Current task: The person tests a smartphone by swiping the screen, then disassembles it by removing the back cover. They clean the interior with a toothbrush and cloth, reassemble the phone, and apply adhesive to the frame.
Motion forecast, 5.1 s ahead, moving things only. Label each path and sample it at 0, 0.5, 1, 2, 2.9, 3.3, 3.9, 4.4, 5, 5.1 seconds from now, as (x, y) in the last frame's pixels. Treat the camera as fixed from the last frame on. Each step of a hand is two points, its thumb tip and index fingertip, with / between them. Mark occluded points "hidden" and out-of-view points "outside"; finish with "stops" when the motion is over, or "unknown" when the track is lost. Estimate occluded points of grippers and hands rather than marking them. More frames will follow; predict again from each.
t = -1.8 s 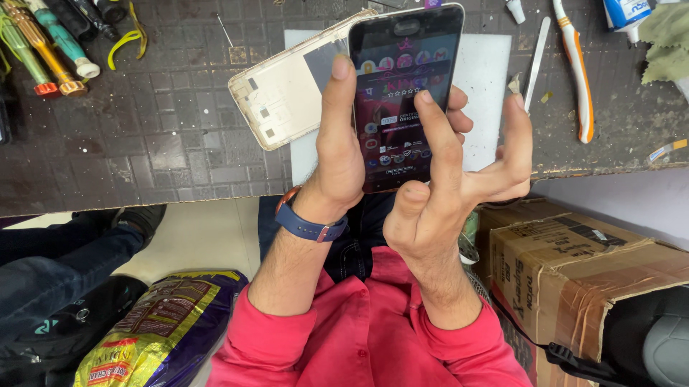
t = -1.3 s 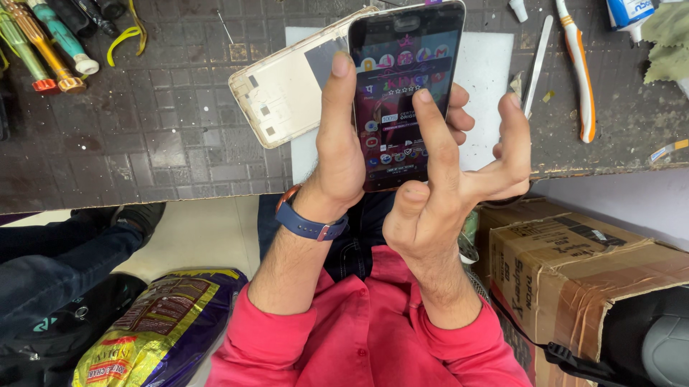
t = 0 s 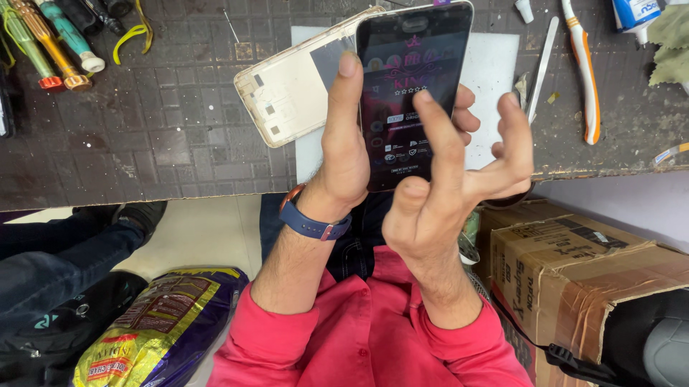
black-screen smartphone: (410, 95) (410, 93) (410, 92) (403, 90) (404, 91) (407, 94) (413, 93) (412, 93) (426, 103) (428, 100)
left hand: (338, 57)/(450, 94) (338, 56)/(444, 83) (339, 52)/(438, 71) (325, 48)/(452, 90) (326, 49)/(454, 91) (333, 51)/(456, 93) (341, 51)/(458, 95) (336, 55)/(458, 87) (355, 63)/(455, 76) (365, 66)/(454, 77)
right hand: (419, 181)/(432, 98) (429, 175)/(444, 94) (450, 180)/(462, 89) (449, 265)/(411, 188) (440, 265)/(408, 188) (435, 260)/(401, 187) (414, 221)/(423, 131) (457, 191)/(499, 131) (424, 130)/(435, 100) (428, 126)/(433, 109)

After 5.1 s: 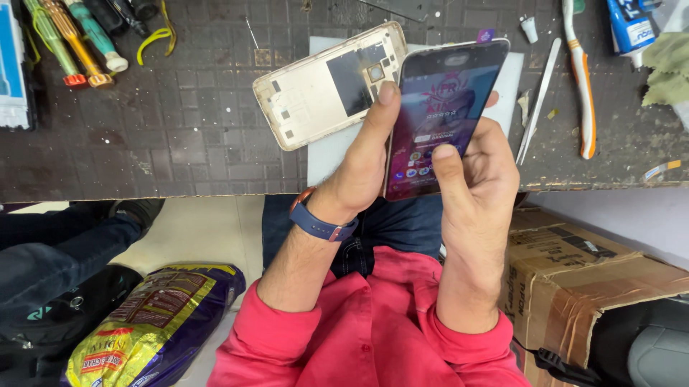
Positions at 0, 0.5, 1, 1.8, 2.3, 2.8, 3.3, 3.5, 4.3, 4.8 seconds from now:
black-screen smartphone: (442, 118) (520, 110) (534, 112) (533, 106) (513, 98) (505, 125) (460, 124) (456, 123) (458, 129) (458, 129)
gold phone back cover: (333, 86) (333, 86) (333, 86) (340, 86) (329, 89) (324, 86) (310, 71) (310, 71) (334, 75) (369, 113)
white and orange toothbrush: (579, 69) (579, 69) (579, 69) (579, 69) (579, 69) (579, 69) (579, 69) (579, 69) (580, 66) (600, 62)
left hand: (386, 84)/(468, 97) (398, 118)/(448, 87) (327, 91)/(302, 17) (295, 72)/(296, 48) (284, 79)/(287, 71) (291, 79)/(282, 68) (277, 70)/(269, 63) (274, 70)/(269, 63) (298, 82)/(298, 73) (333, 121)/(347, 114)
right hand: (440, 143)/(445, 125) (501, 137)/(485, 120) (507, 140)/(494, 121) (503, 142)/(484, 127) (494, 137)/(484, 106) (499, 150)/(507, 132) (443, 156)/(441, 140) (432, 169)/(435, 143) (571, 108)/(582, 96) (597, 111)/(611, 85)

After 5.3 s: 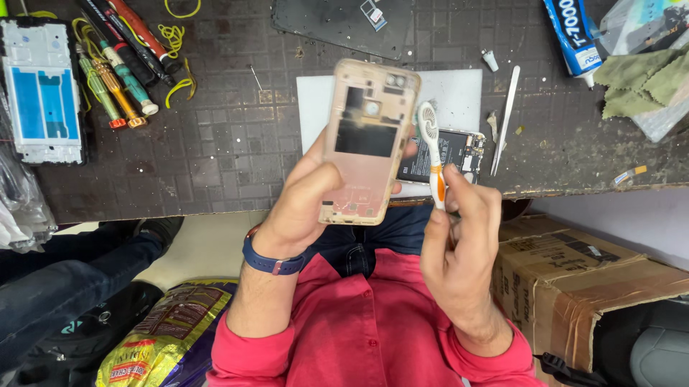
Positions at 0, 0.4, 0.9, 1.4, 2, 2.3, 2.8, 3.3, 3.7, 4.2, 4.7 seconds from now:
gold phone back cover: (366, 142) (363, 140) (350, 138) (349, 137) (321, 117) (321, 118) (320, 122) (315, 122) (316, 122) (310, 108) (298, 106)
white and orange toothbrush: (437, 181) (394, 203) (392, 226) (401, 215) (374, 232) (369, 236) (363, 240) (425, 211) (391, 267) (386, 210) (383, 265)
left hand: (343, 176)/(374, 115) (347, 170)/(367, 108) (339, 165)/(369, 114) (312, 114)/(368, 104) (282, 97)/(332, 67) (282, 101)/(335, 72) (287, 108)/(332, 75) (280, 109)/(336, 97) (307, 117)/(330, 91) (313, 117)/(313, 69) (300, 117)/(307, 75)
right hand: (445, 210)/(454, 170) (411, 239)/(399, 198) (410, 258)/(391, 215) (424, 245)/(408, 200) (388, 263)/(375, 214) (385, 270)/(380, 224) (382, 273)/(371, 234) (443, 253)/(437, 219) (403, 284)/(388, 250) (397, 245)/(394, 201) (397, 293)/(381, 256)

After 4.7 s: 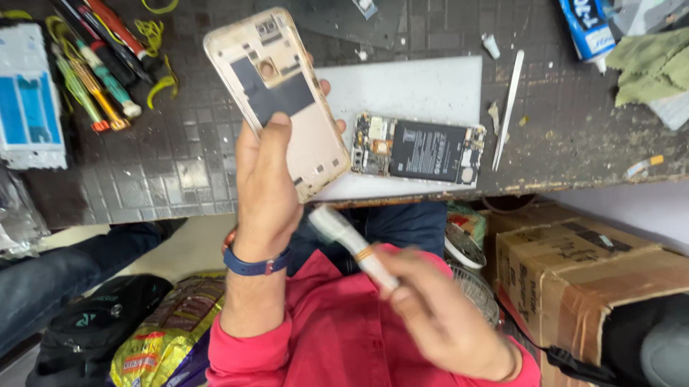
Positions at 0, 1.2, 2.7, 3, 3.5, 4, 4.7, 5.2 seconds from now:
gold phone back cover: (280, 104) (324, 124) (309, 111) stops
white and orange toothbrush: (375, 267) (591, 116) (551, 103) stops
olive green cloth: (650, 68) (650, 68) (368, 85) (363, 85) (355, 89) (365, 91) (351, 67) (350, 66)
left hand: (282, 116)/(289, 71) (307, 129)/(318, 82) (298, 108)/(285, 75) stops
right hand: (390, 294)/(373, 257) (595, 128)/(604, 112) (372, 85)/(385, 65) (370, 84)/(374, 69) (387, 104)/(361, 81) (372, 93)/(370, 69) (375, 92)/(368, 81) (370, 93)/(359, 76)

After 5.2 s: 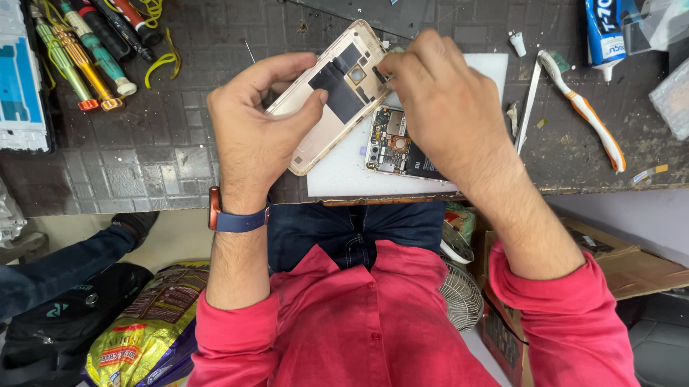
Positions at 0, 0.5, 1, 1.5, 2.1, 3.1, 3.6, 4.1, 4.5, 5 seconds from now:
olive green cloth: (394, 54) (413, 85) (420, 87) (424, 89) (394, 79) (414, 84) (425, 87) (413, 89) (417, 100) (419, 102)
right hand: (396, 84)/(388, 65) (401, 72)/(396, 65) (401, 81)/(403, 67) (404, 85)/(411, 72) (400, 88)/(399, 77) (406, 76)/(400, 69) (405, 70)/(412, 62) (400, 84)/(399, 75) (405, 84)/(400, 77) (402, 81)/(396, 70)

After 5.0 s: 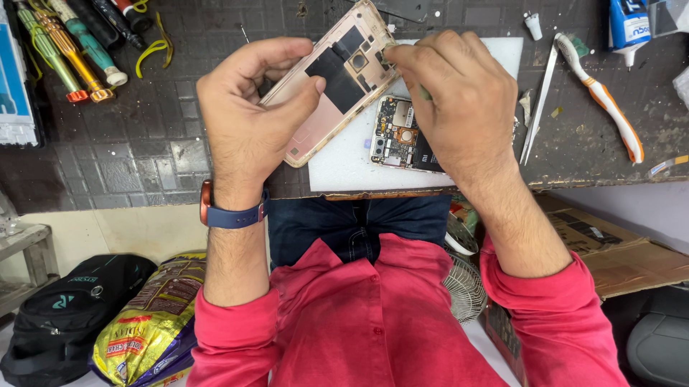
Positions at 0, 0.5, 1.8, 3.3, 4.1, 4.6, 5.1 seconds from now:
black-screen smartphone: (426, 142) (426, 142) (426, 142) (426, 142) (426, 142) (444, 142) (447, 147)
olive green cloth: (422, 90) (427, 90) (423, 88) (415, 105) (547, 60) (558, 64) (558, 64)
right hand: (405, 68)/(398, 56) (410, 72)/(397, 56) (406, 69)/(405, 59) (410, 82)/(406, 67) (464, 145)/(513, 69) (445, 182)/(474, 101) (453, 159)/(465, 119)

